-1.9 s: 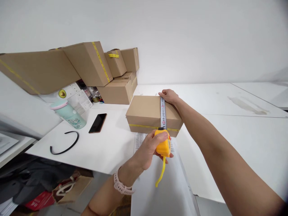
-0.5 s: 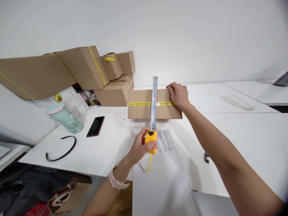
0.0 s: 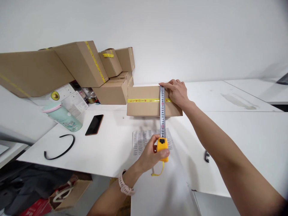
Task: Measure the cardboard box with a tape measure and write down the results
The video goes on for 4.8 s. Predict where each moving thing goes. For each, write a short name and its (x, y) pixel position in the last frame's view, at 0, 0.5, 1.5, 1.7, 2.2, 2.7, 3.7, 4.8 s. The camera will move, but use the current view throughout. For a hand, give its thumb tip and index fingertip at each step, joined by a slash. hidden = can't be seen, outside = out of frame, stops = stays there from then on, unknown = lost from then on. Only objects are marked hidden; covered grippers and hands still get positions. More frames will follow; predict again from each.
yellow tape measure: (162, 148) (165, 147) (150, 173) (152, 194) (152, 202) (115, 149) (113, 145) (113, 145)
cardboard box with yellow tape stripe: (154, 101) (154, 102) (151, 113) stops
black and clear pen: (207, 155) (207, 155) (207, 155) (207, 155) (207, 155) (206, 146) (171, 152) (173, 145)
white paper sheet with handwritten numbers: (158, 173) (158, 173) (158, 173) (158, 173) (158, 173) (158, 173) (163, 162) (162, 161)
left hand: (170, 150)/(164, 141) (173, 155)/(166, 141) (157, 190)/(153, 162) outside/(159, 178) outside/(149, 166) (118, 153)/(114, 140) (167, 192)/(161, 165) (167, 177)/(162, 162)
right hand: (168, 85)/(159, 84) (167, 86)/(159, 85) (163, 118)/(162, 110) (192, 112)/(179, 106) (168, 175)/(163, 171) (204, 145)/(213, 144) (171, 147)/(164, 146) (160, 146)/(166, 150)

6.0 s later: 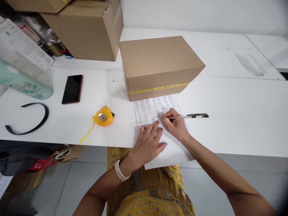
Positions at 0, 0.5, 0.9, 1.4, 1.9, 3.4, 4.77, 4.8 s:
yellow tape measure: (104, 116) (104, 116) (104, 116) (104, 116) (104, 116) (104, 116) (115, 119) (121, 120)
black and clear pen: (185, 116) (185, 116) (187, 116) (187, 115) (186, 115) (187, 114) (205, 117) (215, 124)
left hand: (166, 142)/(161, 130) (166, 143)/(161, 130) (166, 142)/(161, 130) (166, 142)/(161, 130) (166, 142)/(161, 130) (165, 143)/(161, 130) (123, 121)/(117, 109) (129, 122)/(123, 110)
right hand: (161, 116)/(168, 120) (163, 116)/(169, 119) (163, 116)/(169, 119) (164, 115)/(170, 119) (163, 115)/(169, 119) (165, 115)/(170, 118) (207, 107)/(199, 101) (203, 107)/(195, 102)

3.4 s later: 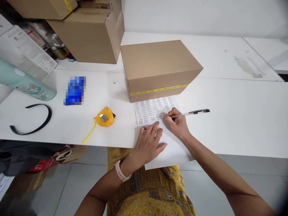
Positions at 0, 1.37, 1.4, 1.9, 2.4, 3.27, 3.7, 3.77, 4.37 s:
yellow tape measure: (105, 118) (116, 120) (122, 121) (169, 74) (91, 61) (103, 58) (205, 128) (210, 119) (178, 102)
black and clear pen: (186, 114) (202, 117) (210, 121) stops
left hand: (165, 143)/(161, 130) (124, 121)/(118, 110) (129, 122)/(124, 110) (176, 81)/(165, 62) (100, 48)/(100, 57) (113, 41)/(111, 52) (224, 118)/(195, 113) (230, 106)/(198, 108) (228, 86)/(196, 95)
right hand: (164, 116)/(170, 119) (206, 108)/(199, 102) (202, 108)/(195, 103) (225, 41)/(213, 66) (193, 45)/(192, 51) (184, 46)/(187, 54) unknown

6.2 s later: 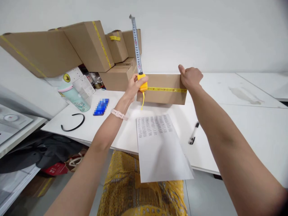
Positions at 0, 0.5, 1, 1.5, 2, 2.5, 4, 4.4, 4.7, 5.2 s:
yellow tape measure: (143, 82) (157, 114) (159, 123) (160, 123) (159, 122) (159, 122) (143, 138) (149, 146) (157, 157) (148, 151)
cardboard box with yellow tape stripe: (162, 89) (160, 87) (161, 86) (161, 86) (161, 85) (161, 85) (159, 95) stops
left hand: (150, 78)/(144, 79) (164, 113)/(160, 111) (165, 121)/(162, 117) (167, 124)/(163, 118) (165, 123)/(163, 118) (164, 123)/(163, 118) (148, 147)/(147, 132) unknown
right hand: (180, 64)/(180, 76) (174, 62)/(174, 74) (167, 64)/(172, 73) (167, 65)/(173, 73) (168, 64)/(173, 73) (168, 64)/(174, 74) (173, 92)/(174, 94) (191, 90)/(186, 89) (253, 109)/(231, 106) (176, 142)/(175, 143)

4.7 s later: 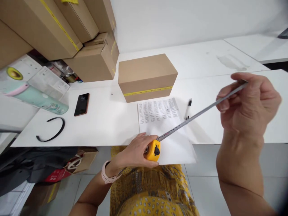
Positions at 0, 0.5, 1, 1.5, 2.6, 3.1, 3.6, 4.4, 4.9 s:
yellow tape measure: (153, 151) (143, 143) (119, 117) (116, 118) stops
black and clear pen: (188, 109) (188, 109) (191, 110) (204, 123) (183, 105) stops
left hand: (158, 167)/(160, 140) (150, 159)/(143, 129) (123, 121)/(119, 111) (170, 148)/(168, 128) (172, 140)/(168, 123) stops
right hand: (263, 74)/(232, 76) (171, 128)/(170, 129) (190, 110)/(189, 107) (207, 114)/(199, 120) (168, 109)/(170, 111) (168, 112)/(173, 113) stops

